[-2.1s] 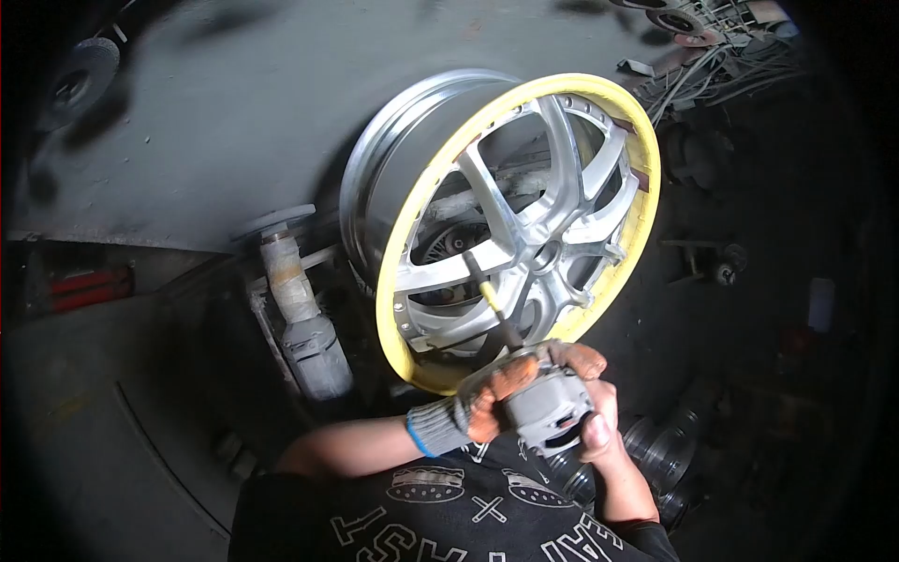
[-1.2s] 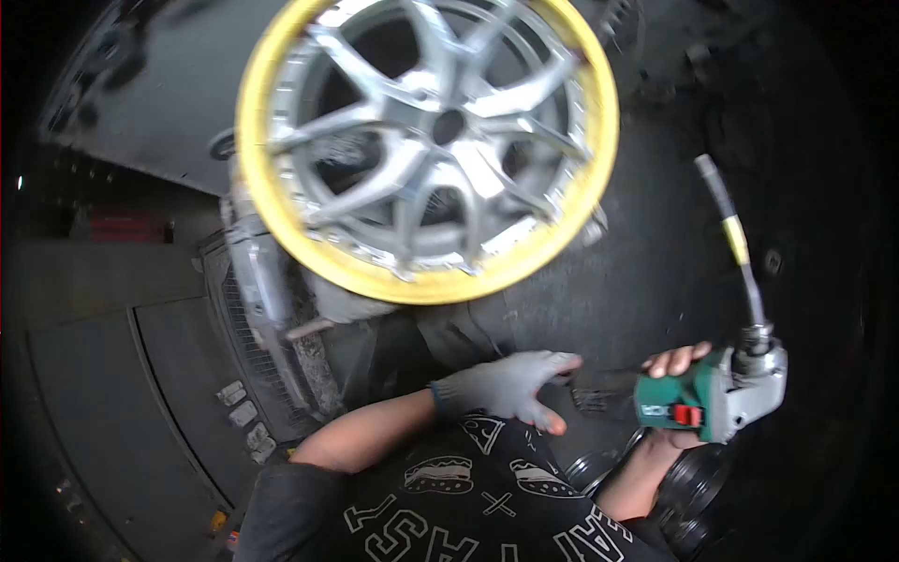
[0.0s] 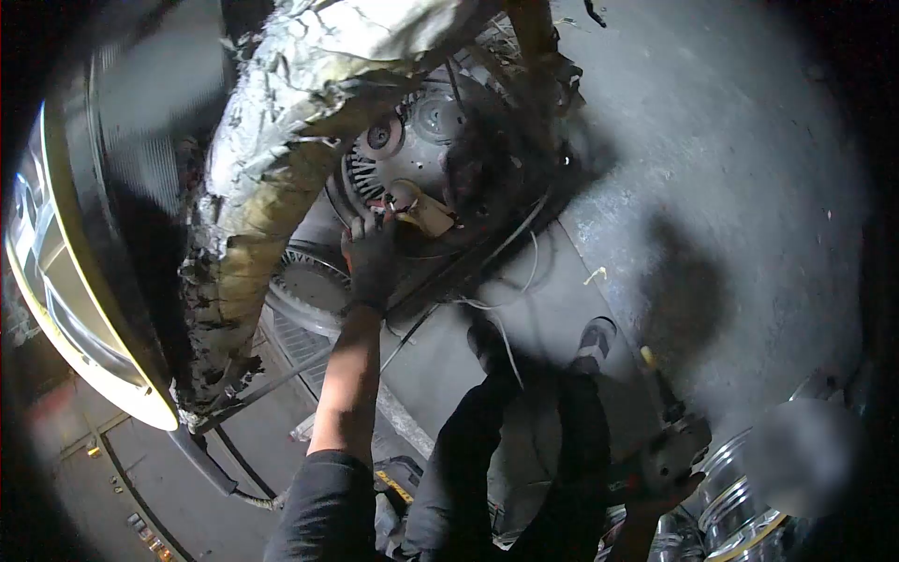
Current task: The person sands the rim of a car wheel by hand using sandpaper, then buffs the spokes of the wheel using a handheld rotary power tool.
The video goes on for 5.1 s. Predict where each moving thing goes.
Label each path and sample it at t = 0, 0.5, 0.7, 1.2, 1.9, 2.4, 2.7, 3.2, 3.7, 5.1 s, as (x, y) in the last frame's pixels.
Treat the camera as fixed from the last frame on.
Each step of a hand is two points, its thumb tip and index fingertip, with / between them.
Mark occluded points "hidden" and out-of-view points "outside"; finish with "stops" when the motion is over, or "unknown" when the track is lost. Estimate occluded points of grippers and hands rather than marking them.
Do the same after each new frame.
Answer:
green angle grinder with long sanding spindle: (660, 461) (621, 440) (612, 437) (602, 442) outside (130, 498) (154, 410) (169, 367) (157, 389) (113, 424)
red sandpaper piece with blue-white backing: hidden hidden hidden hidden (382, 532) outside (179, 498) (174, 463) (177, 457) (113, 488)
left hand: (390, 242)/(386, 212) (374, 213)/(368, 189) (376, 212)/(371, 197) (372, 207)/(369, 192) (356, 516)/(392, 525) outside (177, 505)/(187, 504) (173, 471)/(189, 471) (179, 463)/(183, 463) (117, 503)/(113, 481)
right hand: (708, 482)/(683, 432) (670, 456)/(633, 416) (658, 451)/(622, 411) (651, 453)/(614, 411) outside (90, 494)/(137, 497) (124, 415)/(147, 422) (160, 397)/(182, 385) (157, 414)/(187, 407) (76, 379)/(73, 364)

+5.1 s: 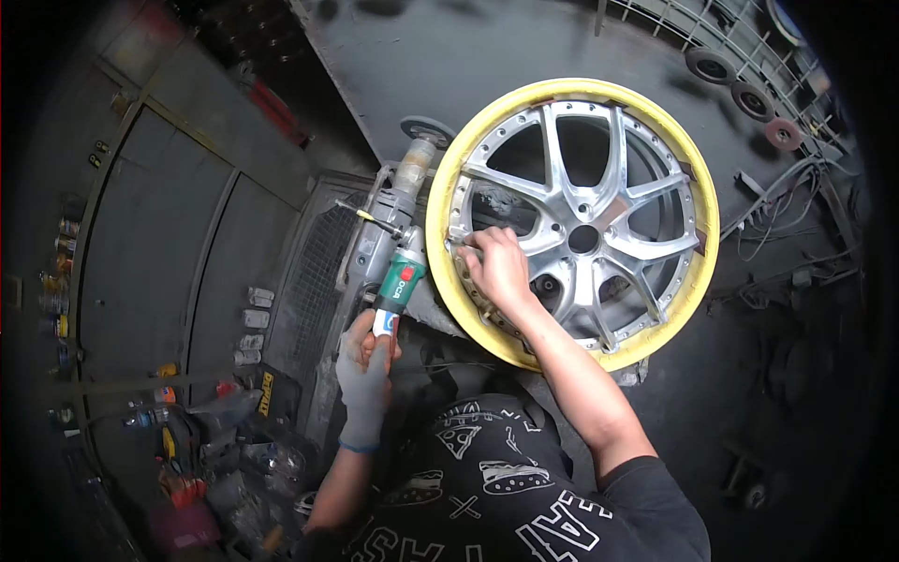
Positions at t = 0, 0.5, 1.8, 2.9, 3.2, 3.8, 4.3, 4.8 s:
red sandpaper piece with blue-white backing: (385, 325) (365, 333) hidden (468, 211) (480, 238) (489, 272) (454, 312) (408, 293)
left hand: (386, 341)/(374, 313) (364, 348)/(358, 325) (450, 237)/(439, 235) (449, 247)/(434, 232) (478, 277)/(456, 254) (462, 294)/(465, 271) (436, 342)/(432, 317) (387, 308)/(385, 296)
right hand: (461, 255)/(469, 248) (448, 232)/(454, 230) (461, 231)/(463, 224) (462, 227)/(458, 210) (476, 242)/(473, 200) (498, 277)/(488, 242) (463, 344)/(458, 316) (401, 310)/(412, 277)

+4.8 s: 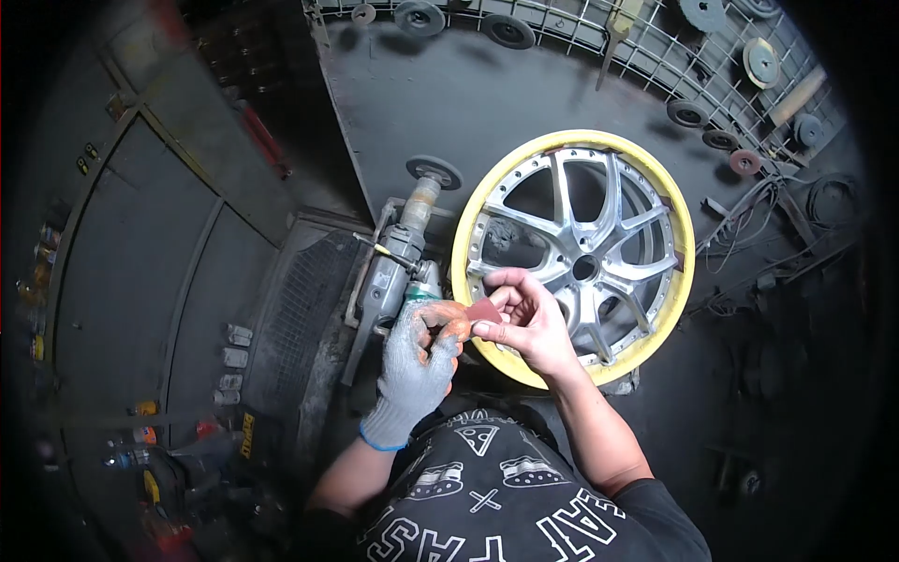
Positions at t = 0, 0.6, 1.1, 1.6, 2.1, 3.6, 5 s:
red sandpaper piece with blue-white backing: (482, 313) (470, 313) (519, 278) (520, 254) (498, 205) (487, 216) (488, 211)
left hand: (464, 328)/(459, 317) (462, 327)/(465, 314) (513, 288)/(511, 274) (522, 264)/(518, 252) (497, 203)/(489, 205) (487, 215)/(482, 205) (492, 210)/(479, 206)
right hand: (477, 329)/(482, 300) (471, 319)/(475, 288) (522, 283)/(528, 281) (521, 259)/(525, 255) (502, 205)/(499, 199) (496, 198)/(493, 196) (498, 198)/(497, 197)

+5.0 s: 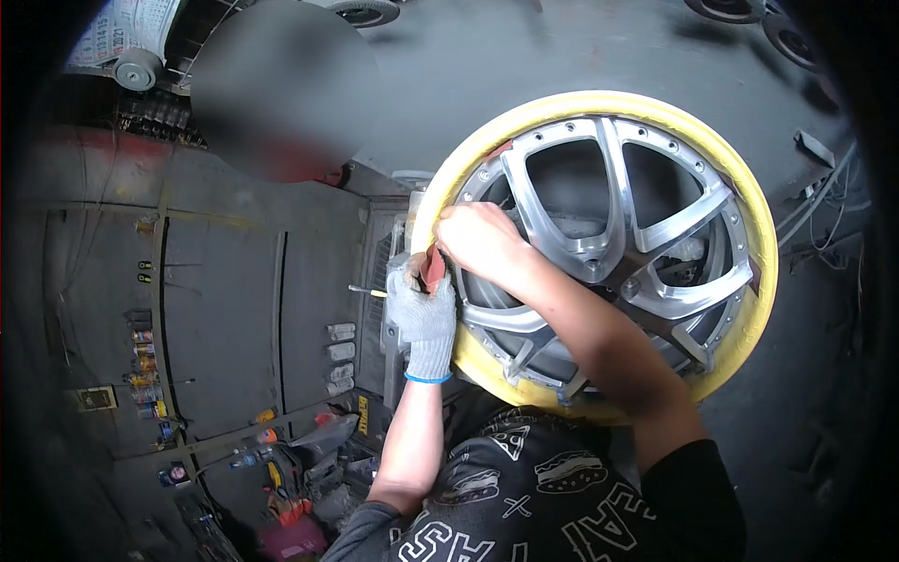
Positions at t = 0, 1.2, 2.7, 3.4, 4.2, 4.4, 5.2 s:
red sandpaper piece with blue-white backing: (434, 264) (425, 260) (423, 258) (439, 301) (436, 319) (432, 318) (433, 303)
left hand: (439, 260)/(423, 260) (428, 269)/(419, 267) (433, 264)/(413, 258) (428, 309)/(421, 302) (423, 333)/(422, 313) (428, 345)/(425, 320) (424, 310)/(422, 296)
right hand: (444, 243)/(448, 237) (450, 237)/(454, 235) (452, 300)/(438, 268) (444, 294)/(440, 293) (450, 316)/(449, 311) (449, 310)/(443, 293) (450, 295)/(445, 291)

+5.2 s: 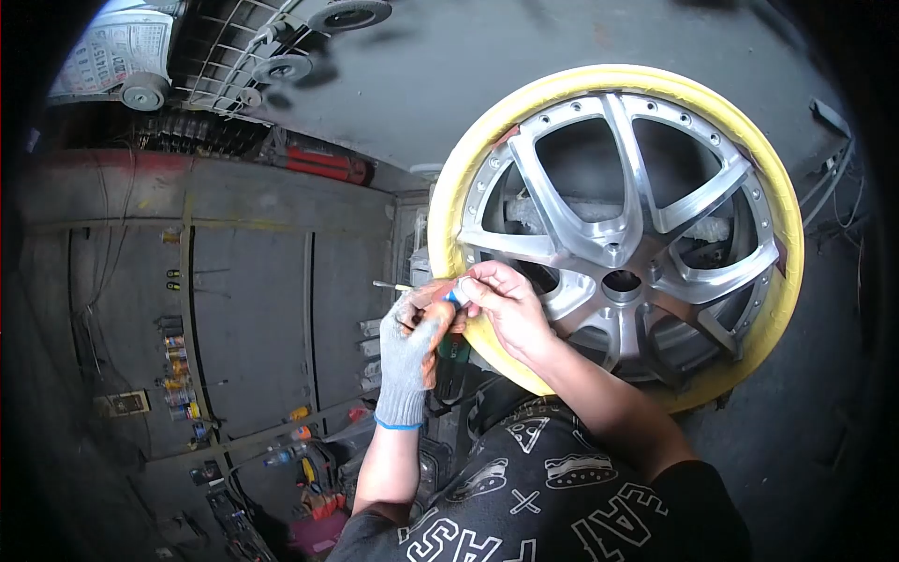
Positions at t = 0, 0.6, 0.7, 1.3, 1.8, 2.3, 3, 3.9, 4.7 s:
red sandpaper piece with blue-white backing: (449, 295) (454, 255) (451, 251) (453, 248) (451, 246) (449, 244) (457, 240) stops
left hand: (440, 302)/(438, 288) (451, 253)/(443, 253) (450, 254)/(443, 250) (455, 248)/(451, 237) (458, 249)/(463, 230) (442, 242)/(425, 230) (459, 257)/(435, 238) (454, 253)/(446, 257) (381, 319)/(374, 316)
right hand: (467, 286)/(462, 283) (457, 260)/(452, 262) (456, 257)/(450, 259) (458, 255)/(450, 253) (459, 260)/(458, 258) (457, 254)/(452, 257) (477, 244)/(480, 234) (467, 221)/(469, 219) (500, 414)/(509, 405)

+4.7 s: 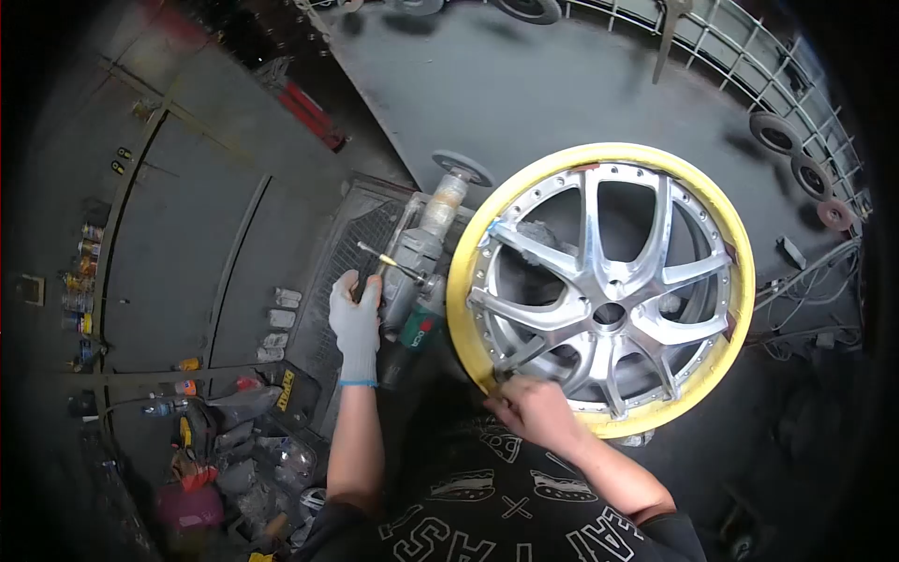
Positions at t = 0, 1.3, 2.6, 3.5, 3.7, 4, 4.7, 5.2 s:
green angle grinder with long sanding spindle: (420, 323) (520, 431) (552, 376) (516, 349) (529, 372) (476, 330) (516, 372) (462, 330)
left hand: (368, 282)/(357, 276) (481, 470)/(490, 406) (550, 345)/(590, 369) (506, 281)/(556, 364) (530, 328)/(561, 372) (466, 265)/(519, 329) (507, 327)/(544, 373) (456, 264)/(506, 337)
right hand: (493, 405)/(503, 398) (471, 489)/(564, 416) (544, 404)/(574, 368) (528, 378)/(551, 348) (543, 381)/(559, 355) (482, 349)/(518, 321) (519, 358)/(549, 342) (463, 330)/(506, 312)

